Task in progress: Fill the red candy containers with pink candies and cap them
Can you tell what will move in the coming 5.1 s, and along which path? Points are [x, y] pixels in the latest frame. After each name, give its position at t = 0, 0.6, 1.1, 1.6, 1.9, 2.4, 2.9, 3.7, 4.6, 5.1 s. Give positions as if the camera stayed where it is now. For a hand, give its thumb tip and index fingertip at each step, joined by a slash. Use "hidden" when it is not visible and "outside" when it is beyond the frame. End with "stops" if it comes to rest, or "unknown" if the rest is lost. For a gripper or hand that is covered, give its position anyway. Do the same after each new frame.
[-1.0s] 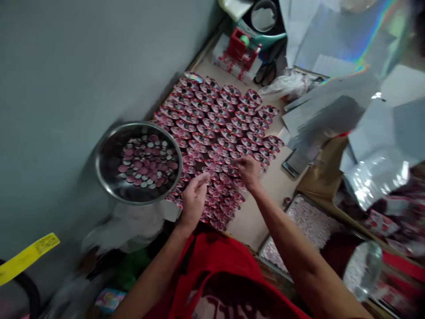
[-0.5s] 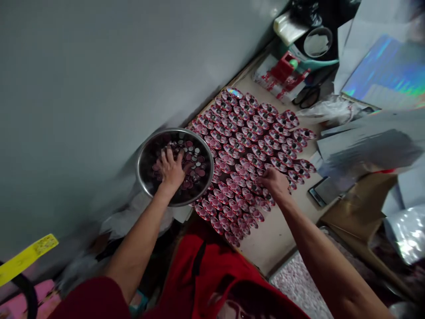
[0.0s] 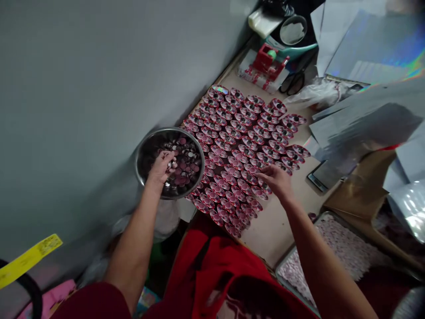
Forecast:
handful of pink and white round discs: [171, 165] [223, 189] [244, 207] [237, 187] [233, 176] [247, 197] [244, 190] [258, 188] stops
left hand: [175, 151]/[169, 157] [224, 174]/[224, 186] [257, 198]/[253, 211] unknown
right hand: [252, 171]/[258, 173] [230, 178]/[225, 175] [251, 208]/[246, 208] [255, 179]/[253, 179] [249, 176]/[251, 173] [251, 197]/[253, 202] [265, 184]/[267, 182] [281, 180]/[276, 177] [266, 191]/[260, 183] [275, 180]/[272, 178]

